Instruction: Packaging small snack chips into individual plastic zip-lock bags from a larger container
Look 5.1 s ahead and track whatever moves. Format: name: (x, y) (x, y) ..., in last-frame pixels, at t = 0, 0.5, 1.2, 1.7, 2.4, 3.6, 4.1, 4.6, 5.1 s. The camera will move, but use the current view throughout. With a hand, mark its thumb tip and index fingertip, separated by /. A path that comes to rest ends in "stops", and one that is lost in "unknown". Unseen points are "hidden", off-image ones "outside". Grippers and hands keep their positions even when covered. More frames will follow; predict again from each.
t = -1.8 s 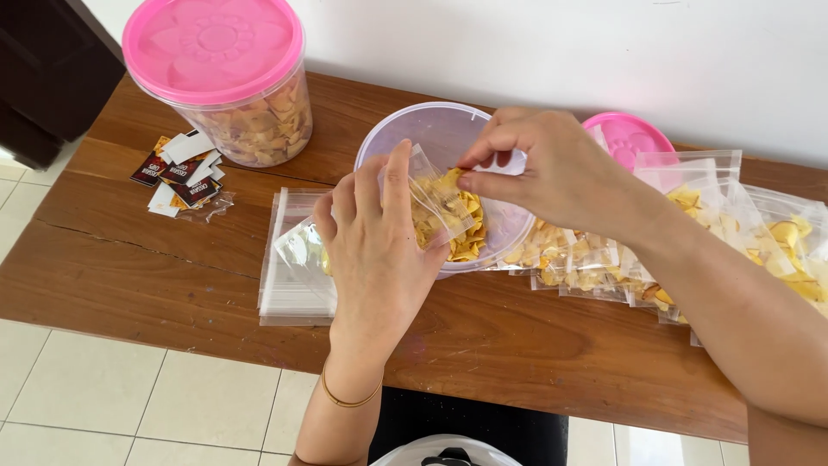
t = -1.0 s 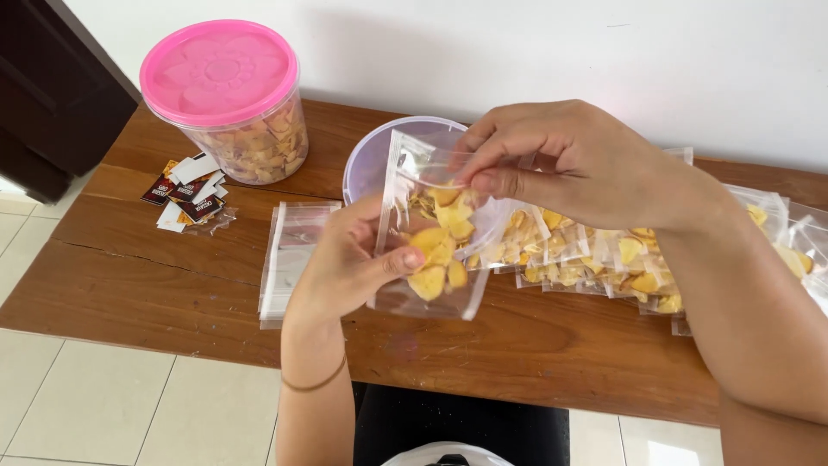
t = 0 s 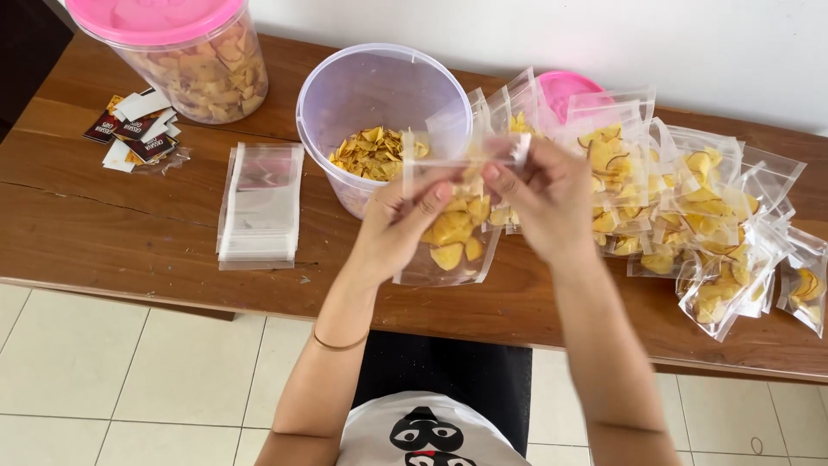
clear zip-lock bag: (455, 214) (485, 269) (489, 260) (536, 251) (488, 254) (490, 248) (453, 241) (660, 130) (596, 137)
left hand: (462, 189)/(481, 166) (498, 248)/(487, 227) (484, 218)/(492, 222) (479, 239)/(460, 177) (491, 244)/(491, 235) (459, 215)/(476, 229) (415, 205)/(431, 210) (521, 219)/(509, 169) (527, 231)/(502, 169)
right hand: (496, 171)/(498, 152) (493, 240)/(501, 238) (535, 227)/(505, 228) (588, 238)/(560, 233) (489, 239)/(495, 235) (546, 235)/(521, 234) (494, 270)/(485, 269) (718, 135)/(697, 137) (629, 130)/(624, 148)

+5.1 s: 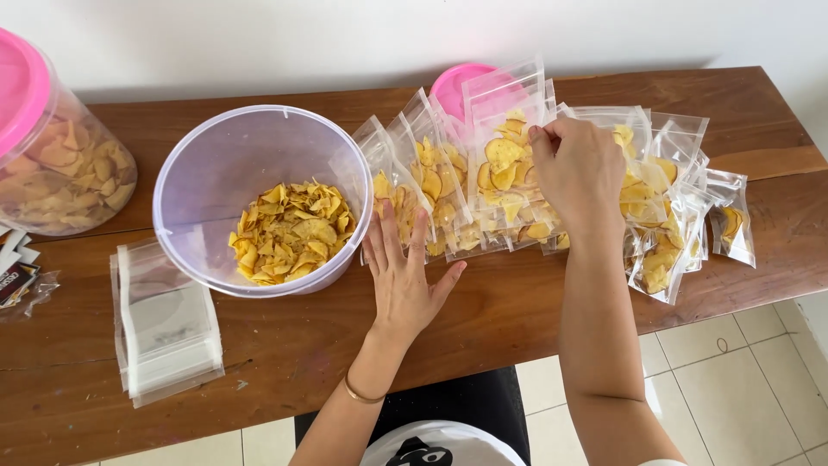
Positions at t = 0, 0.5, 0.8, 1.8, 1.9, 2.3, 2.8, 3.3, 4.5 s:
clear zip-lock bag: hidden hidden (121, 337) (33, 356) outside (91, 404) (443, 365) (433, 397) (430, 392)
left hand: (466, 260)/(421, 208) (464, 263)/(427, 220) (410, 318)/(404, 341) (55, 329)/(3, 300) outside outside/(98, 297) (393, 428)/(331, 327) (459, 445)/(412, 407) (448, 439)/(423, 412)
right hand: (537, 133)/(538, 149) (539, 121)/(559, 123) (476, 240)/(495, 231) (383, 359)/(381, 356) (373, 360)/(374, 358) (351, 460)/(347, 419) (515, 385)/(508, 385) (436, 396)/(427, 392) (434, 403)/(441, 405)

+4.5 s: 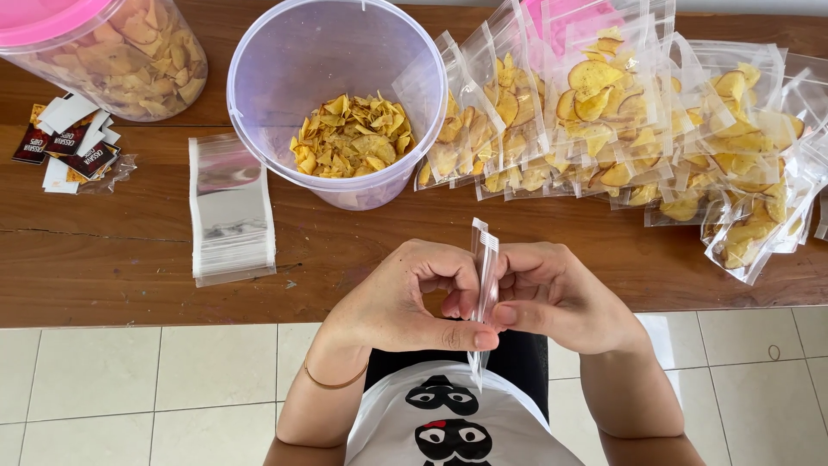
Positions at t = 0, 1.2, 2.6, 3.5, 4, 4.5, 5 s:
clear zip-lock bag: (483, 298) outside (375, 169) (315, 196) (252, 252) (464, 213) (350, 276)
left hand: (494, 346)/(470, 319) (548, 110)/(558, 41) (422, 157)/(363, 84) (354, 240)/(356, 79) (208, 214)/(202, 165) (71, 423)/outside (442, 306)/(383, 222)
right hand: (486, 309)/(491, 314) (553, 113)/(564, 55) (481, 201)/(467, 207) (414, 242)/(411, 204) (409, 328)/(349, 278) (538, 240)/(522, 235) (424, 328)/(416, 285)

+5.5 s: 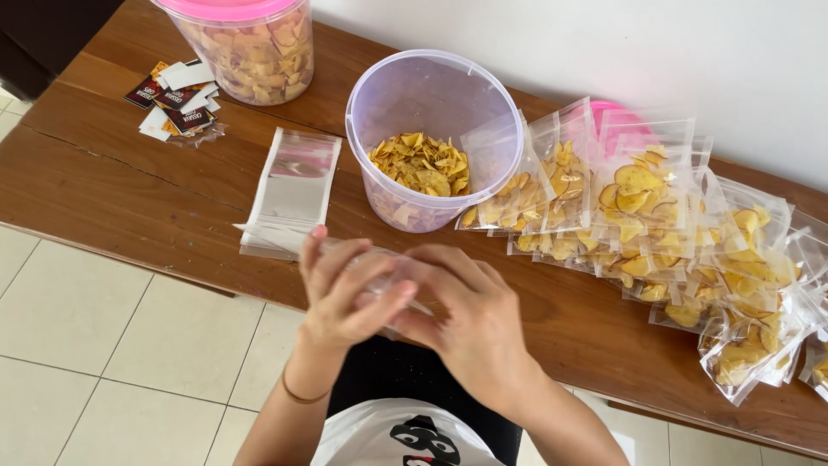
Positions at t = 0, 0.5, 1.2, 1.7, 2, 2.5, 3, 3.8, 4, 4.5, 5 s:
clear zip-lock bag: (339, 269) (334, 236) (352, 225) (368, 226) (377, 236) (394, 239) (374, 234) (375, 224) (361, 224) (410, 209) (375, 204)
yellow snack chip: hidden hidden hidden (423, 143) (430, 184) (402, 237) (359, 232) (357, 222) (346, 231) hidden hidden
yellow snack chip: hidden hidden hidden hidden hidden hidden hidden (435, 156) (435, 137) (457, 183) (377, 198)
left hand: (409, 271)/(408, 286) (362, 240)/(343, 200) (373, 228)/(359, 189) (391, 240)/(369, 184) (411, 231)/(387, 189) (435, 228)/(391, 184) (405, 228)/(353, 190) (407, 224)/(359, 178) (403, 230)/(343, 173) (462, 218)/(412, 148) (413, 220)/(356, 143)
right hand: (384, 311)/(400, 272) (452, 117)/(450, 122) (417, 154)/(419, 162) (432, 147)/(441, 160) (441, 196)/(443, 202) (439, 229)/(434, 235) (465, 158)/(461, 169) (442, 153)/(456, 155) (440, 139)/(447, 144) (466, 189)/(473, 203) (471, 128)/(465, 135)

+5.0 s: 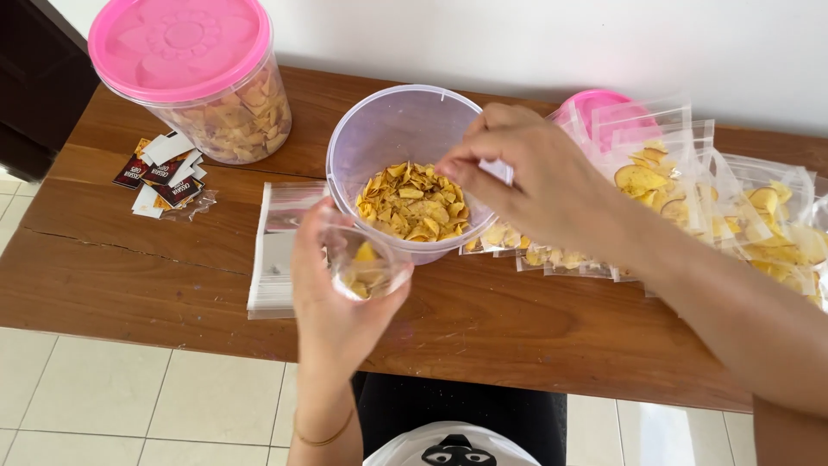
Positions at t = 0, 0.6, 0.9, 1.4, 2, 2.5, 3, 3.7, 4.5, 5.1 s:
clear zip-lock bag: (365, 263) (342, 264) (342, 258) (344, 258) (346, 259) (349, 258) (348, 254) (337, 270) (457, 309) (471, 324)
large yellow snack chip: hidden hidden hidden hidden hidden (391, 211) (379, 205) (432, 225) (532, 289) (534, 313)
left hand: (407, 268)/(334, 207) (376, 281)/(329, 217) (377, 273)/(328, 208) (378, 272)/(331, 209) (381, 275)/(331, 210) (381, 272)/(332, 209) (378, 261)/(328, 205) (388, 254)/(360, 194) (515, 274)/(526, 233) (579, 292)/(546, 220)
right hand: (448, 171)/(445, 176) (416, 212)/(408, 200) (408, 257)/(412, 217) (410, 242)/(420, 215) (410, 238)/(419, 208) (419, 211)/(423, 204) (396, 184)/(413, 196) (455, 225)/(451, 229) (535, 277)/(546, 284) (590, 353)/(522, 291)

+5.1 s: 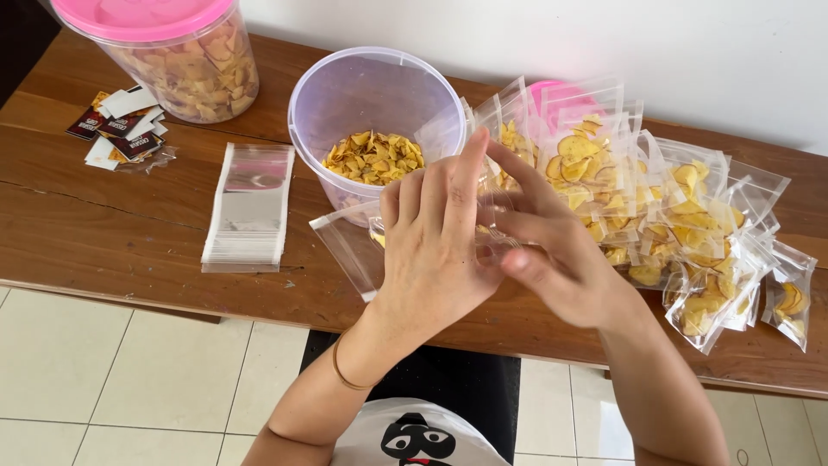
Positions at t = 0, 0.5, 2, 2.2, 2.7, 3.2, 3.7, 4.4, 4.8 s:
clear zip-lock bag: (408, 239) (466, 269) (265, 247) (287, 231) (294, 213) (297, 183) (346, 154) (350, 155) (347, 144)
large yellow snack chip: (468, 238) (469, 257) (265, 259) (278, 236) (285, 216) hidden hidden hidden hidden
yellow snack chip: hidden hidden hidden hidden hidden (371, 144) (398, 122) (391, 152) hidden
left hand: (507, 218)/(475, 139) (502, 288)/(426, 122) (317, 283)/(273, 199) (337, 250)/(275, 176) (343, 241)/(279, 161) (354, 204)/(282, 129) (403, 183)/(341, 86) (416, 169)/(347, 80) (408, 149)/(306, 73)
right hand: (505, 254)/(457, 217) (524, 243)/(503, 251) (381, 120)/(385, 129) (368, 150)/(364, 147) (350, 193)/(346, 179) (368, 157)/(382, 152) (402, 143)/(413, 131) (390, 141)/(398, 155) (391, 87)/(357, 133)

